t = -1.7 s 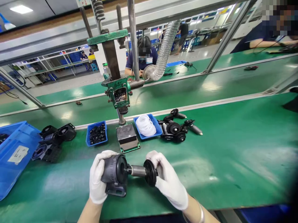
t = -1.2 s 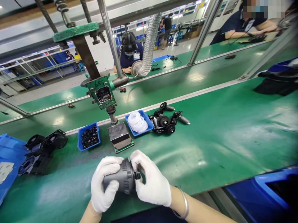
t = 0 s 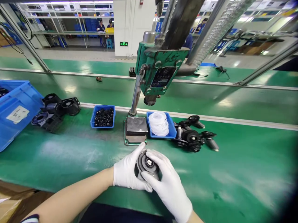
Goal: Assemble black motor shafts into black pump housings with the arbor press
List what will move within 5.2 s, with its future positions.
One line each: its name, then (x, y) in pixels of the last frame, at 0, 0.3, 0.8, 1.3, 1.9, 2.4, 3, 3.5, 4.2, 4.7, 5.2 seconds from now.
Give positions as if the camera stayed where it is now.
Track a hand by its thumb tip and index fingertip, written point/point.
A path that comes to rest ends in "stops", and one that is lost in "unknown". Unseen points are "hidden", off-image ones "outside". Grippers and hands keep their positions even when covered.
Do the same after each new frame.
black pump housing: (143, 170) (146, 170) (147, 171) (148, 169) (157, 173) (167, 168) (147, 172) (148, 173) (147, 170) stops
motor shaft with black impeller: (149, 163) (150, 164) (150, 162) (150, 161) (160, 163) (179, 166) (148, 164) (149, 165) (149, 162) stops
left hand: (153, 196)/(143, 140) (151, 192)/(142, 141) (150, 184)/(143, 141) (153, 184)/(144, 143) (136, 171)/(133, 141) (132, 156)/(128, 135) (151, 196)/(138, 142) (148, 182)/(144, 144) unknown
right hand: (146, 172)/(146, 156) (146, 175)/(144, 155) (172, 182)/(163, 168) (175, 181)/(165, 163) (152, 180)/(150, 165) (156, 176)/(154, 165) (157, 177)/(163, 154) (177, 169)/(167, 161) unknown

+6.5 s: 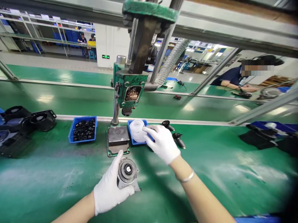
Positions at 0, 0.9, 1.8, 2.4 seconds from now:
thin white sealing ring: hidden (140, 126) (143, 128) (126, 168)
left hand: (127, 189)/(120, 152) (124, 190)/(118, 151) (126, 188)/(116, 151) (117, 169)/(119, 168)
right hand: (146, 136)/(144, 131) (145, 126)/(142, 125) (149, 127)/(146, 126) (136, 166)/(129, 164)

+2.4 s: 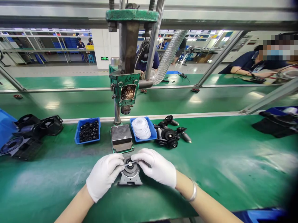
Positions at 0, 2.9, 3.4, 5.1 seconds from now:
black pump cover with spouts: hidden (190, 186) (160, 177) (132, 163)
left hand: (122, 166)/(124, 165) (136, 183)/(122, 149) (133, 197)/(124, 149) (135, 191)/(131, 153)
right hand: (140, 162)/(132, 161) (185, 188)/(177, 179) (158, 179)/(157, 167) (129, 165)/(127, 153)

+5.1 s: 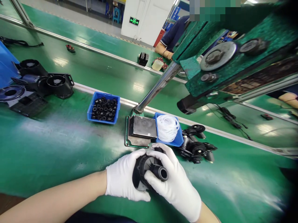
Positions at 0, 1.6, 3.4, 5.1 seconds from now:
black pump housing: (141, 177) (146, 125) (146, 124) (140, 174)
black pump cover with spouts: (153, 170) (154, 116) (154, 115) (148, 167)
left hand: (149, 202)/(151, 154) (158, 137)/(160, 107) (157, 138)/(157, 104) (152, 192)/(158, 164)

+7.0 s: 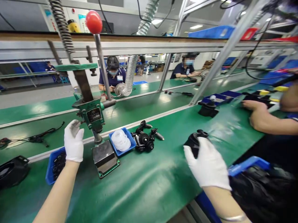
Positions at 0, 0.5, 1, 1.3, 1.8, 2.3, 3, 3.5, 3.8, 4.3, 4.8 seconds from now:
black pump housing: (196, 144) (208, 137) stops
motor shaft with black impeller: (156, 134) (156, 132) (167, 140) (133, 182) (121, 191) (123, 191) (125, 198) (123, 193) (122, 190) (136, 180) (133, 184)
black pump cover with spouts: (200, 136) (214, 130) stops
right hand: (185, 145)/(196, 138) (156, 135)/(157, 126) (159, 142)/(162, 131) (127, 183)/(126, 167) (131, 202)/(124, 173) (133, 197)/(126, 173) (137, 208)/(130, 194) (134, 201)/(128, 188) (132, 196)/(128, 187) (142, 189)/(139, 178) (139, 187)/(136, 177)

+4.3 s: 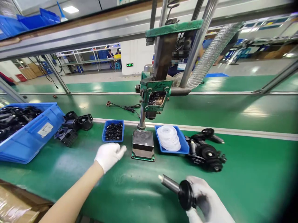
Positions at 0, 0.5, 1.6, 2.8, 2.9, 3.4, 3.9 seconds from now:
motor shaft with black impeller: (179, 190) (171, 190) (199, 181) (200, 206) (197, 204) (192, 205) (193, 202)
small black bushing: hidden hidden (163, 175) (163, 177) (163, 178) (164, 184) (170, 182)
left hand: (123, 147)/(117, 155) (118, 131)/(120, 130) (162, 178)/(161, 174) (165, 181)/(161, 174) (165, 181)/(162, 174) (168, 190)/(160, 178) (173, 183)/(167, 176)
right hand: (185, 205)/(185, 192) (180, 199)/(178, 187) (202, 189)/(218, 192) (210, 215)/(222, 216) (206, 214)/(219, 215) (206, 222)/(214, 216) outside/(217, 217)

